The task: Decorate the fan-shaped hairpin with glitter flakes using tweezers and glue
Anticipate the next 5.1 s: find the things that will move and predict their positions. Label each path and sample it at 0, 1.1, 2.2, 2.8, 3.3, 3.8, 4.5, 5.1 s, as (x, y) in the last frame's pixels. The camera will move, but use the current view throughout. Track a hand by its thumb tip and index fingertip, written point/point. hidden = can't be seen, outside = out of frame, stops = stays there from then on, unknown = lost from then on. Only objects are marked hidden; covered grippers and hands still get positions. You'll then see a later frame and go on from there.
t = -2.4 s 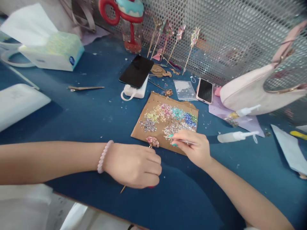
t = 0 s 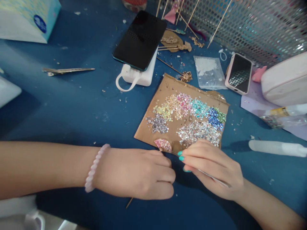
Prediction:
metal tweezers: (201, 171) (200, 173) (204, 172) (195, 193) (194, 200) (207, 202) (232, 173) (231, 175)
left hand: (166, 188)/(160, 191) (165, 188)/(160, 191) (153, 194)/(156, 185) (152, 167)/(153, 165) unknown
right hand: (189, 166)/(184, 166) (188, 166)/(183, 166) (190, 164)/(188, 162) (184, 180)/(188, 180) (182, 197)/(186, 187) (192, 198)/(185, 187) (214, 168)/(219, 166) (213, 168)/(216, 167)

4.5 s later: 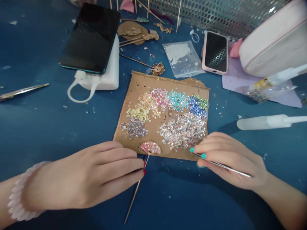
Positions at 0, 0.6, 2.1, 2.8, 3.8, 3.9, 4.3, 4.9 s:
metal tweezers: (217, 164) (217, 166) (230, 166) (230, 170) (239, 159) (238, 157) (236, 159) (238, 173)
pink fan-shaped hairpin with gold stick: (146, 161) (147, 161) (141, 182) stops
left hand: (127, 176)/(144, 175) (125, 180)/(144, 179) (168, 164)/(183, 161) (176, 153)/(181, 154) (175, 130)/(178, 141) (179, 136)/(180, 141) (178, 143)/(184, 151) (177, 148)/(184, 156)
right hand: (201, 162)/(203, 160) (200, 162)/(202, 161) (208, 166)/(214, 164) (209, 171)/(207, 175) (214, 154)/(218, 149) (215, 154)/(217, 149) (215, 162)/(220, 153) (211, 171)/(212, 163)

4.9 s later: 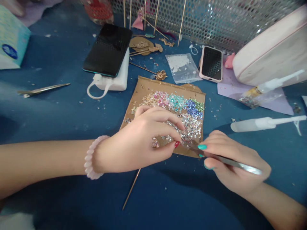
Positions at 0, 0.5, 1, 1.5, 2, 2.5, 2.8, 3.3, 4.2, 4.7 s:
metal tweezers: (222, 159) (219, 161) (220, 159) (216, 163) (211, 175) (199, 185) (205, 171) (184, 102) (186, 108) (186, 110)
pink fan-shaped hairpin with gold stick: (141, 168) (141, 168) (141, 168) (141, 168) (141, 168) (141, 168) (144, 155) (145, 153) stops
left hand: (173, 140)/(178, 146) (175, 144)/(176, 152) (167, 131)/(167, 142) (167, 137)/(175, 147) (166, 135)/(167, 146) (130, 145)/(129, 154) (125, 170)/(143, 178) (124, 173)/(144, 176) (120, 184)/(141, 177) (123, 179)/(141, 176)
right hand: (201, 161)/(201, 151) (201, 166)/(200, 155) (206, 162)/(204, 151) (202, 172)/(200, 159) (197, 173)/(192, 174) (188, 180)/(185, 184) (191, 167)/(186, 165) (174, 105)/(173, 104) (176, 111)/(176, 111) (175, 111)/(176, 113)

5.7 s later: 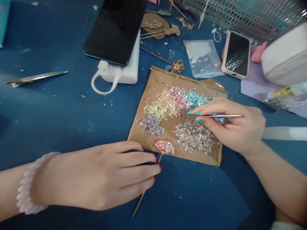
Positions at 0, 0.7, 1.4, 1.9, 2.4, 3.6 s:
metal tweezers: (213, 116) (213, 120) (213, 173) (211, 172) stops
right hand: (198, 119)/(197, 117) (198, 122)/(198, 121) (197, 169)/(189, 168) (195, 170)/(188, 168) (196, 167)/(189, 165) (197, 168)/(189, 168)

